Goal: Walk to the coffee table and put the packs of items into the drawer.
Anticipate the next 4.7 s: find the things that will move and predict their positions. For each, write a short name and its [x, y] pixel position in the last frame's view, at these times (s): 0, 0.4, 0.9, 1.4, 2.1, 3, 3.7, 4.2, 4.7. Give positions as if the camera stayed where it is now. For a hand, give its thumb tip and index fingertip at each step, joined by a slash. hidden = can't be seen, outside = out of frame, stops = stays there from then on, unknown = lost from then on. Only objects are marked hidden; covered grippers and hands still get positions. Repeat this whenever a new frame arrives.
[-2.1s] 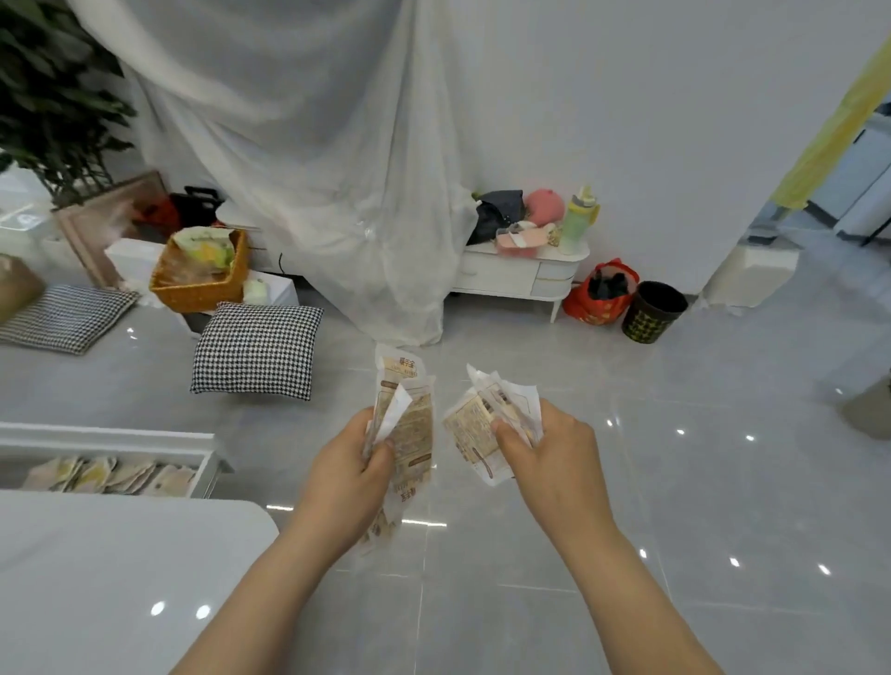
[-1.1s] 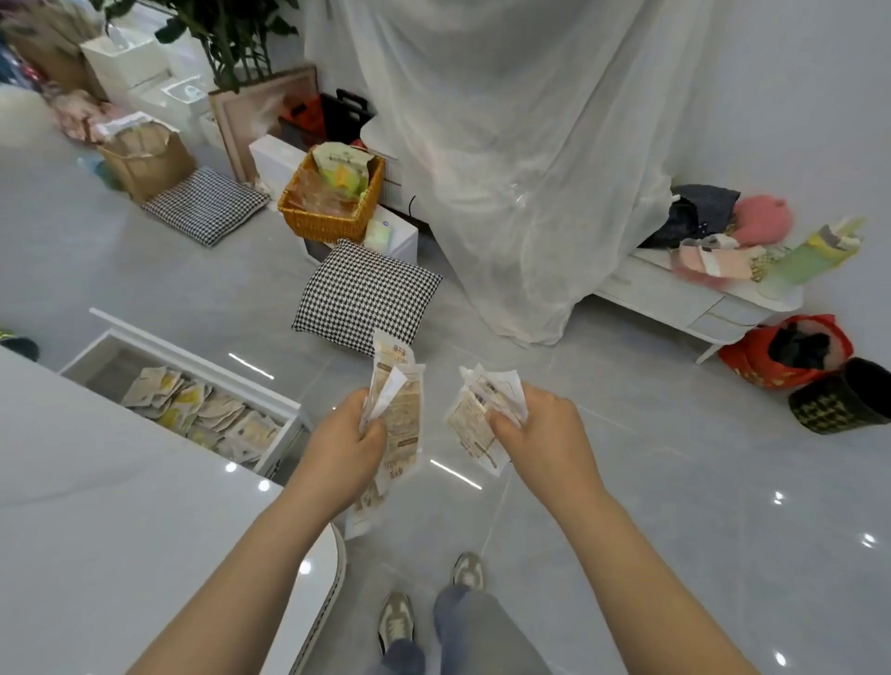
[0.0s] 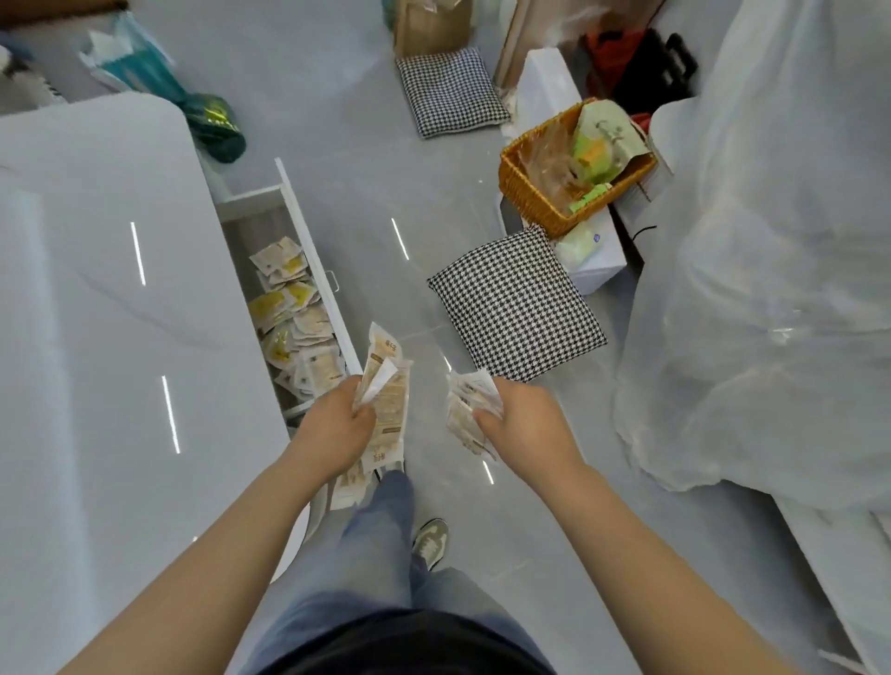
bunch of long beige-label packets: [383, 408] [336, 330] [322, 277] [269, 294] [245, 288] [303, 325] [301, 346] [297, 338] [282, 287]
bunch of crumpled white and beige packets: [472, 409] [404, 310] [373, 231] [304, 228] [233, 218] [264, 275] [273, 311] [279, 308] [271, 258]
left hand: [365, 397]/[375, 382] [317, 326]/[329, 323] [306, 284]/[311, 282] [255, 305]/[262, 304] [243, 310]/[243, 309] [306, 341]/[306, 341] [301, 357]/[302, 359] [296, 352]/[293, 359] [281, 302]/[275, 304]
right hand: [484, 402]/[482, 403] [411, 300]/[420, 301] [368, 216]/[368, 219] [297, 214]/[298, 217] [221, 205]/[225, 207] [252, 268]/[255, 267] [268, 306]/[264, 306] [270, 304]/[271, 300] [264, 249]/[265, 248]

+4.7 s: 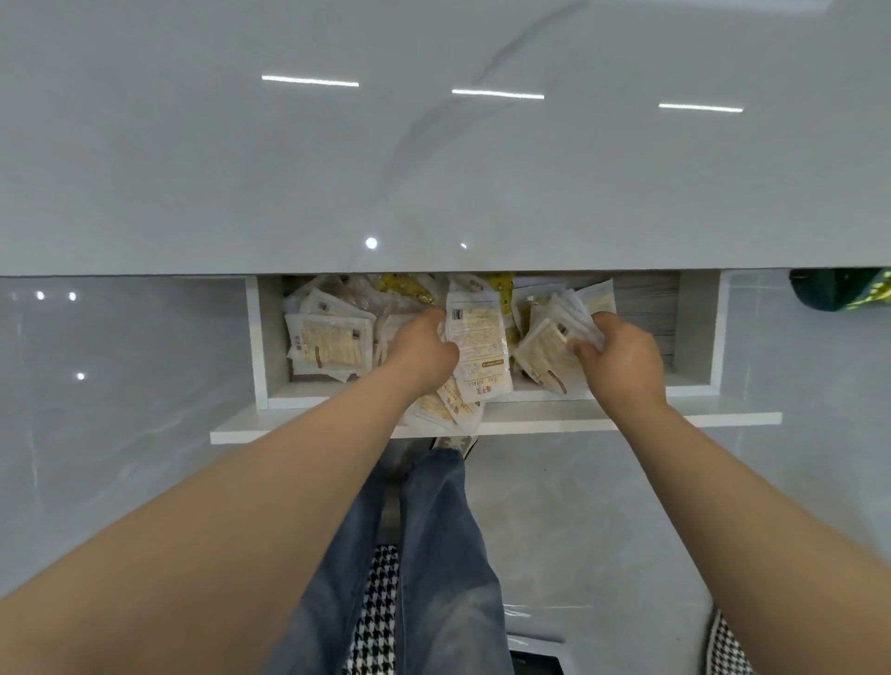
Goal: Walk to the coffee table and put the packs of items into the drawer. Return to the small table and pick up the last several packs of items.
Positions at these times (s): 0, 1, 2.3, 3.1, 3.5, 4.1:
bunch of long beige-label packets: [473, 355] [500, 326] hidden hidden hidden hidden
bunch of crumpled white and beige packets: [557, 341] [590, 319] hidden hidden hidden hidden
left hand: [448, 337]/[455, 319] [461, 354]/[462, 317] unknown
right hand: [577, 337]/[582, 337] [581, 374]/[577, 339] unknown

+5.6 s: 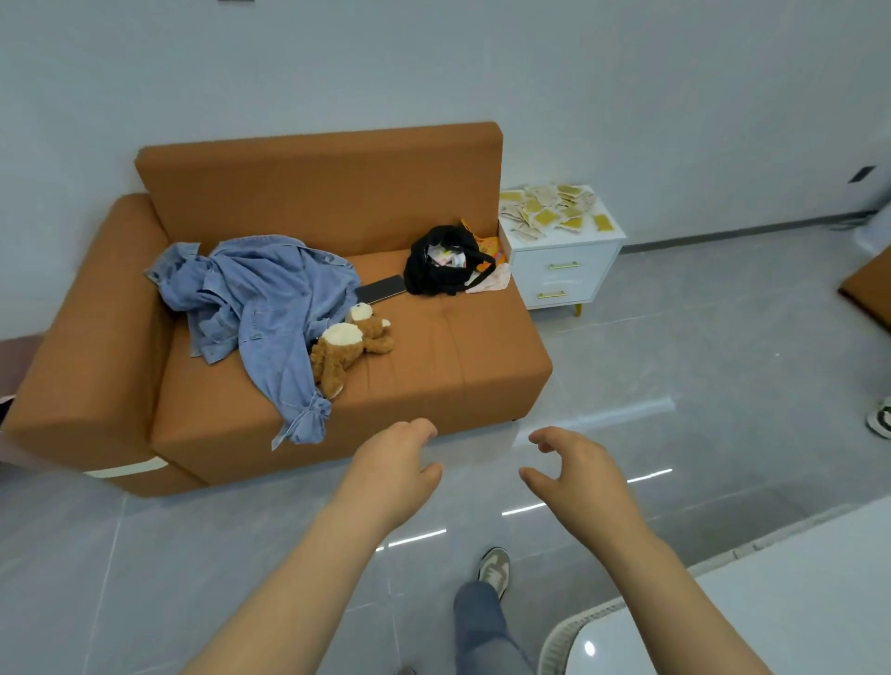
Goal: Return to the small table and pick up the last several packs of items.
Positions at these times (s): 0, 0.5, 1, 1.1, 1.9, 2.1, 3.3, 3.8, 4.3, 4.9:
left hand: [439, 453]/[438, 420] [532, 307]/[524, 292] [547, 220]/[542, 211] [548, 207]/[544, 198] [596, 161]/[589, 158] [619, 152]/[609, 149] [582, 118]/[574, 118] [568, 142]/[558, 145] [565, 179]/[552, 183] [558, 210]/[542, 205]
right hand: [522, 463]/[531, 427] [590, 316]/[593, 296] [594, 230]/[600, 217] [595, 216]/[600, 205] [640, 161]/[638, 154] [660, 152]/[655, 145] [618, 118]/[613, 115] [604, 137]/[598, 136] [592, 178]/[582, 175] [580, 212]/[567, 203]

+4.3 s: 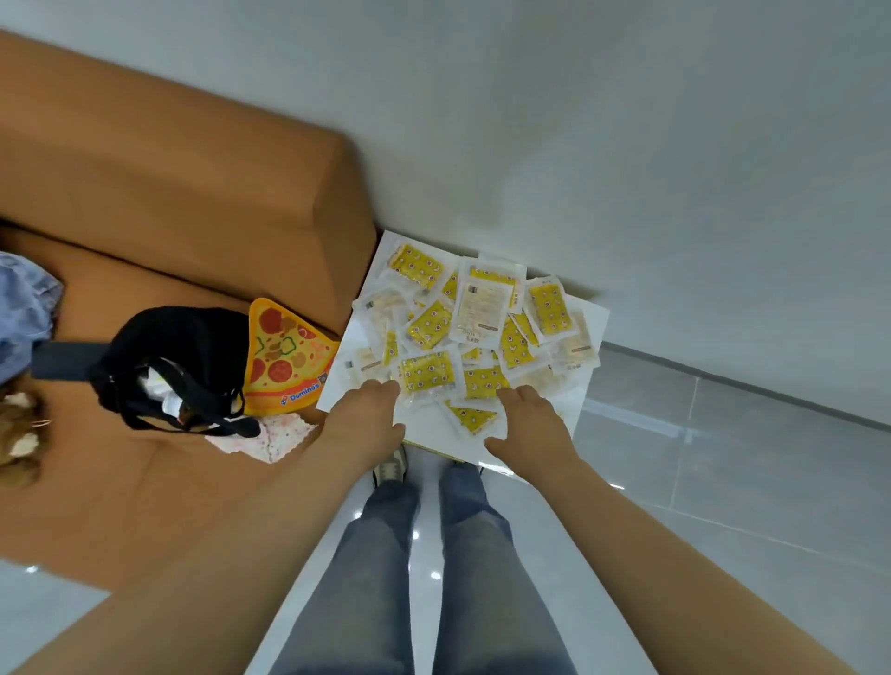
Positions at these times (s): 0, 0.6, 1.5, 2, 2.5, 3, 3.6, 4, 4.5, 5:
fanned stack of yellow patterned packets: [427, 373] [427, 373] [427, 373] [427, 373] [438, 370] [430, 371] [423, 369] [421, 373] [411, 383] [397, 396]
small bunch of folded white packets: [484, 381] [484, 381] [484, 381] [484, 382] [502, 387] [511, 376] [475, 380] [473, 378] [470, 378] [482, 374]
left hand: [400, 421]/[392, 390] [422, 408]/[418, 362] [421, 409]/[418, 348] [425, 403]/[419, 347] [408, 408]/[412, 358] [435, 372]/[384, 325] [431, 372]/[393, 343] [428, 368]/[413, 359] [414, 379]/[400, 364] [400, 389]/[387, 378]
right hand: [486, 438]/[499, 388] [474, 427]/[484, 374] [464, 424]/[480, 374] [489, 389]/[486, 372] [519, 386]/[513, 393] [518, 377]/[514, 378] [458, 393]/[489, 378] [450, 398]/[497, 373] [442, 394]/[491, 378] [474, 394]/[492, 386]

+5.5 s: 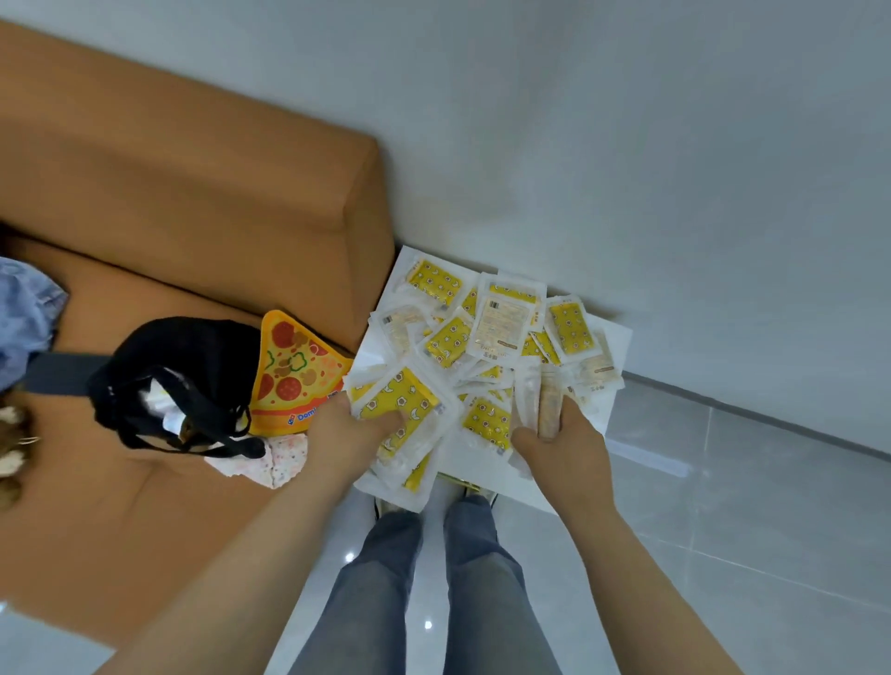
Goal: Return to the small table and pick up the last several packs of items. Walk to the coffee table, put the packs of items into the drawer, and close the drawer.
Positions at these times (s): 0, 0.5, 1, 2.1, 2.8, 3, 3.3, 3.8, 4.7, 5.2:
fanned stack of yellow patterned packets: [402, 418] [295, 363] [83, 105] hidden hidden hidden hidden hidden hidden hidden
small bunch of folded white packets: [539, 399] [545, 328] outside hidden hidden hidden hidden hidden hidden hidden
left hand: [405, 415]/[393, 401] [302, 349]/[284, 328] [144, 112]/[63, 27] unknown
right hand: [519, 426]/[534, 419] [507, 374]/[536, 376] [622, 34]/outside unknown

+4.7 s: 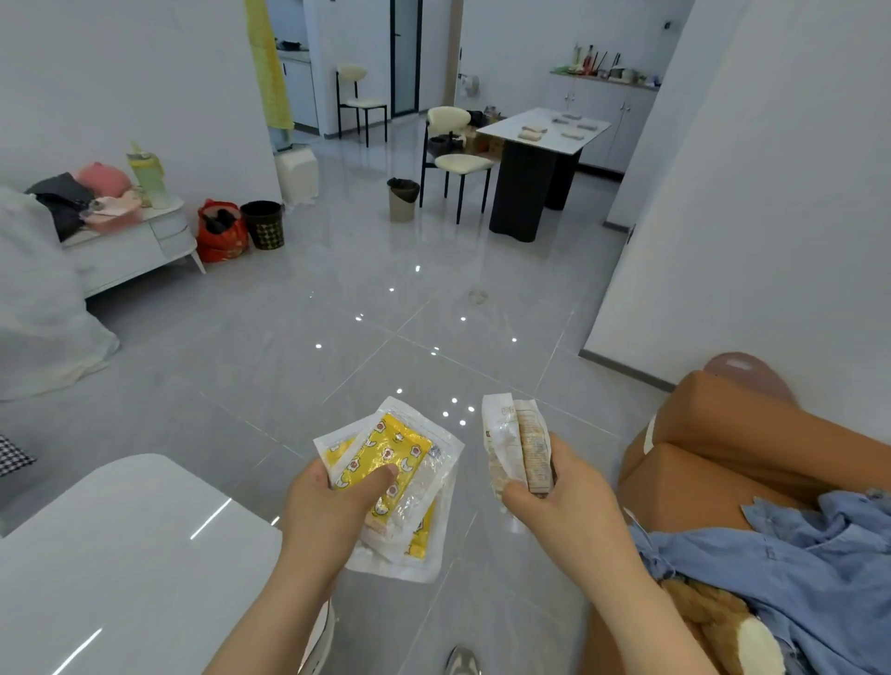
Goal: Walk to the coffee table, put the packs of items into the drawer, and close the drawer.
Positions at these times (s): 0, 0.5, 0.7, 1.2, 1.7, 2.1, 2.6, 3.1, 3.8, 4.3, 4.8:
fanned stack of yellow patterned packets: [394, 477] [418, 344] [389, 319] [298, 260] [252, 231] [226, 229] [146, 247] [77, 257] outside outside outside
small bunch of folded white packets: [517, 447] [498, 311] [460, 286] [351, 230] [294, 200] [258, 202] [179, 223] [111, 232] [13, 239] outside outside
left hand: [393, 469]/[382, 454] [417, 340]/[407, 330] [389, 316]/[380, 307] [299, 258]/[290, 252] [252, 230]/[242, 226] [223, 228]/[214, 225] [144, 246]/[132, 244] [72, 253]/[57, 258] outside outside outside
right hand: [507, 482]/[508, 449] [498, 335]/[499, 323] [461, 305]/[461, 295] [357, 247]/[358, 240] [304, 212]/[303, 208] [271, 210]/[268, 207] [194, 227]/[192, 225] [130, 235]/[127, 230] [36, 238]/[28, 233] outside outside

